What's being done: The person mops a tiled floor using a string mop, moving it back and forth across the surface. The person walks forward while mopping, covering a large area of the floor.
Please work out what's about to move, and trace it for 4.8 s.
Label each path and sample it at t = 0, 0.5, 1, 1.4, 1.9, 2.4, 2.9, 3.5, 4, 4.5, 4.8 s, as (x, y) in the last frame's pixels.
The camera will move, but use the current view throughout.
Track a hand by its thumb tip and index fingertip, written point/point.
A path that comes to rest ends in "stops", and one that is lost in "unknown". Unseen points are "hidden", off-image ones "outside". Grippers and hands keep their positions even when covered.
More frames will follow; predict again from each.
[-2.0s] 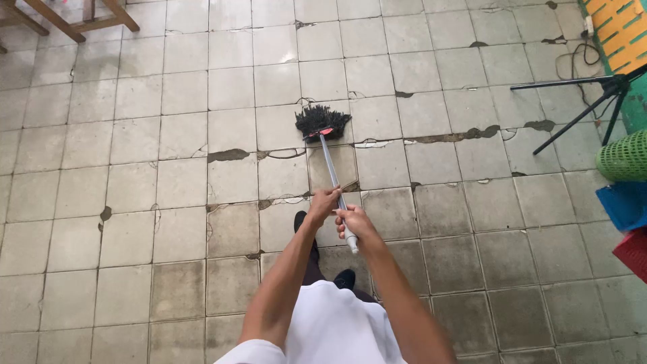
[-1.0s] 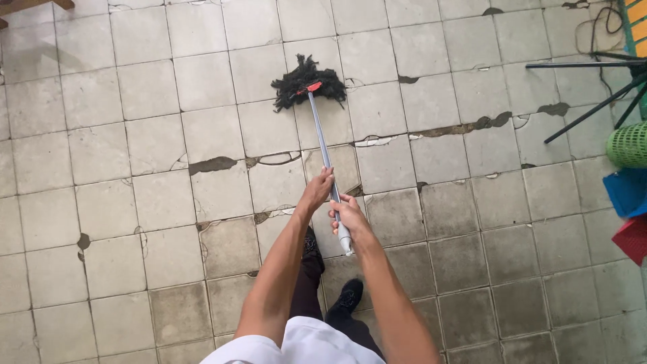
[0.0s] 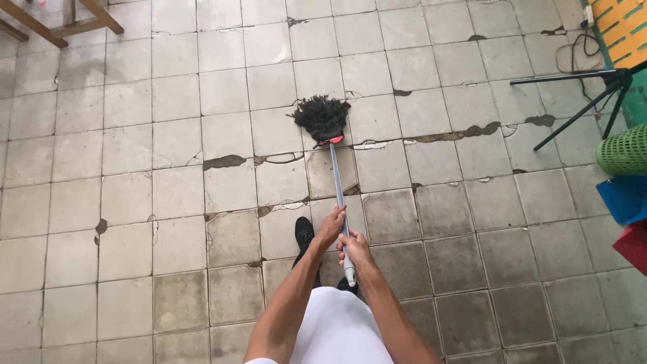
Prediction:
black string mop with grey handle: (332, 144) (352, 164) (346, 144) (331, 95) (328, 26) (329, 34) (338, 104) (360, 140) (380, 132) (369, 95) (367, 80)
left hand: (345, 211)/(348, 203) (368, 230)/(368, 218) (360, 209)/(361, 200) (347, 172)/(349, 166) (341, 110)/(344, 107) (341, 120)/(344, 116) (360, 179)/(361, 174) (383, 200)/(384, 194) (388, 193)/(389, 186) (375, 164)/(378, 158) (374, 151)/(376, 146)
right hand: (339, 234)/(345, 231) (362, 255)/(368, 249) (353, 229)/(359, 226) (342, 187)/(348, 186) (338, 120)/(344, 123) (338, 132)/(343, 135) (358, 195)/(362, 194) (375, 219)/(375, 216) (382, 211)/(383, 211) (366, 183)/(370, 183) (367, 168)/(372, 169)

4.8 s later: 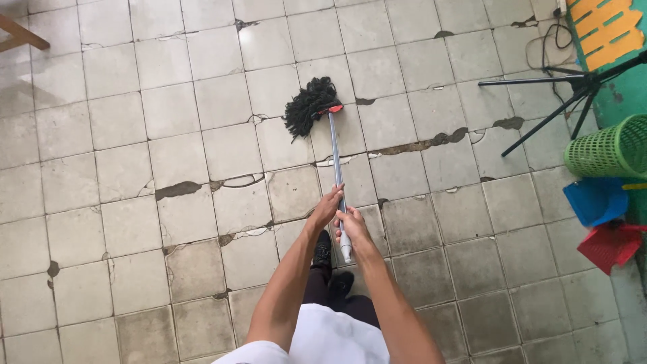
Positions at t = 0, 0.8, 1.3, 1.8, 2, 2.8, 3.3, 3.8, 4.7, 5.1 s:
black string mop with grey handle: (331, 113) (356, 171) (360, 179) (344, 118) (341, 99) (364, 163) (386, 198) (378, 168) (341, 69) (342, 86)
left hand: (343, 191)/(346, 182) (377, 241)/(378, 231) (380, 246)/(381, 235) (359, 204)/(361, 195) (354, 190)/(357, 182) (385, 238)/(388, 229) (415, 270)/(414, 257) (405, 238)/(403, 228) (367, 158)/(368, 153) (374, 170)/(374, 165)
right hand: (337, 211)/(343, 208) (375, 264)/(381, 251) (378, 270)/(384, 255) (356, 226)/(364, 214) (351, 211)/(358, 202) (384, 265)/(388, 252) (414, 299)/(415, 282) (411, 269)/(412, 253) (369, 175)/(374, 168) (374, 190)/(377, 181)

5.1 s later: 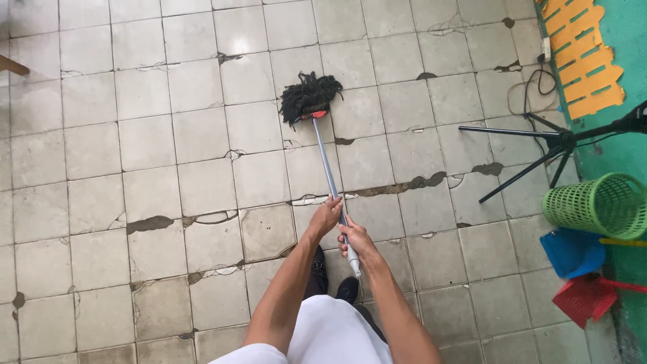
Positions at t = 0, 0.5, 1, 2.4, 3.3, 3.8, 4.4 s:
black string mop with grey handle: (314, 118) (327, 173) (329, 181) (290, 79) (311, 138) (312, 139) (306, 123)
left hand: (341, 203)/(343, 197) (354, 240)/(358, 232) (352, 241)/(348, 229) (310, 163)/(314, 142) (322, 211)/(330, 192) (323, 212)/(329, 193) (317, 204)/(325, 183)
right hand: (338, 225)/(344, 215) (353, 261)/(356, 249) (351, 265)/(354, 253) (312, 163)/(318, 160) (324, 211)/(324, 211) (324, 210)/(324, 207) (321, 195)/(324, 192)

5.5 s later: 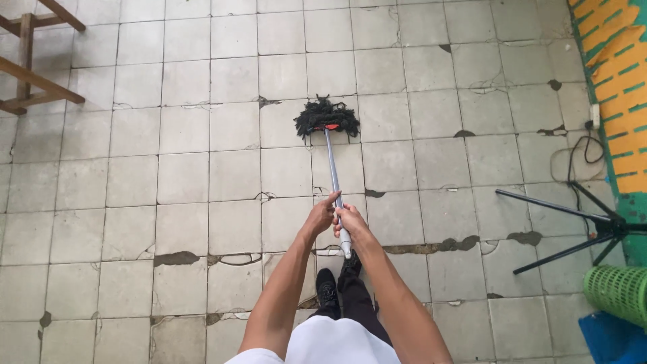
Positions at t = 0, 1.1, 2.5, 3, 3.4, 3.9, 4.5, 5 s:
black string mop with grey handle: (327, 130) (330, 109) (319, 95) (321, 87) (319, 89) (320, 89) (318, 120) (322, 120)
left hand: (330, 212)/(340, 190) (336, 187)/(346, 170) (333, 172)/(336, 170) (334, 167)/(336, 166) (336, 169)/(338, 167) (339, 164)/(341, 162) (338, 197)/(340, 194) (337, 200)/(339, 195)
right hand: (337, 208)/(341, 205) (340, 188)/(345, 187) (326, 186)/(331, 184) (330, 180)/(336, 178) (332, 181)/(338, 179) (336, 178)/(340, 176) (332, 213)/(339, 210) (330, 216)/(336, 212)

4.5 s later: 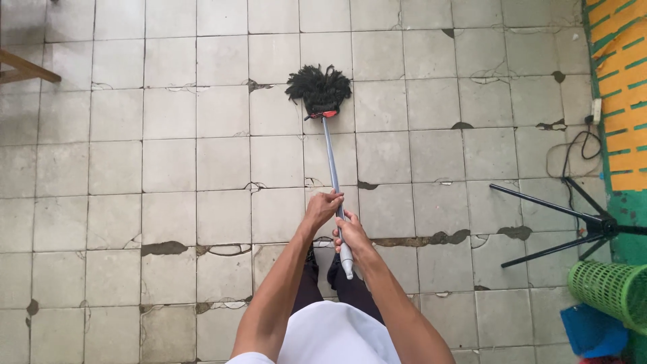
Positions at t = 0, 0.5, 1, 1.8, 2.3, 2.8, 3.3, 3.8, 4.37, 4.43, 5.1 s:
black string mop with grey handle: (323, 117) (327, 118) (328, 102) (338, 98) (341, 98) (336, 119) (353, 103) (364, 126) (367, 125) (367, 119) (373, 70)
left hand: (341, 198)/(343, 194) (340, 201)/(342, 195) (338, 187)/(343, 181) (344, 189)/(347, 184) (346, 183)/(350, 177) (339, 207)/(344, 201) (354, 196)/(357, 189) (367, 208)/(369, 201) (370, 211)/(371, 204) (371, 207)/(372, 199) (376, 154)/(377, 149)
right hand: (336, 218)/(342, 212) (334, 220)/(340, 214) (333, 206)/(339, 202) (337, 210)/(345, 205) (339, 201)/(347, 198) (331, 226)/(341, 222) (346, 216)/(353, 210) (360, 228)/(365, 223) (366, 233)/(370, 228) (367, 229)/(371, 224) (371, 173)/(375, 171)

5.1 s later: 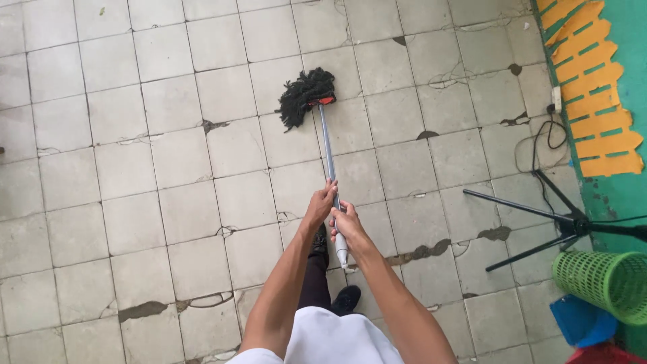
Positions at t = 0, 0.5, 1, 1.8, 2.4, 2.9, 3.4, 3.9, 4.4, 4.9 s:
black string mop with grey handle: (320, 105) (324, 69) (331, 103) (348, 167) (340, 134) (330, 90) (327, 61) (331, 70) (347, 140) (361, 176)
left hand: (336, 187)/(338, 179) (337, 154)/(337, 146) (353, 185)/(354, 175) (371, 239)/(370, 228) (360, 207)/(360, 198) (347, 169)/(348, 161) (337, 135)/(340, 130) (344, 153)/(345, 148) (362, 215)/(360, 206) (378, 242)/(377, 232)
right hand: (332, 208)/(338, 203) (336, 173)/(341, 170) (352, 206)/(358, 197) (375, 266)/(378, 254) (363, 229)/(366, 222) (349, 188)/(353, 182) (336, 155)/(342, 151) (342, 171)/(348, 167) (362, 238)/(366, 229) (380, 270)/(384, 258)

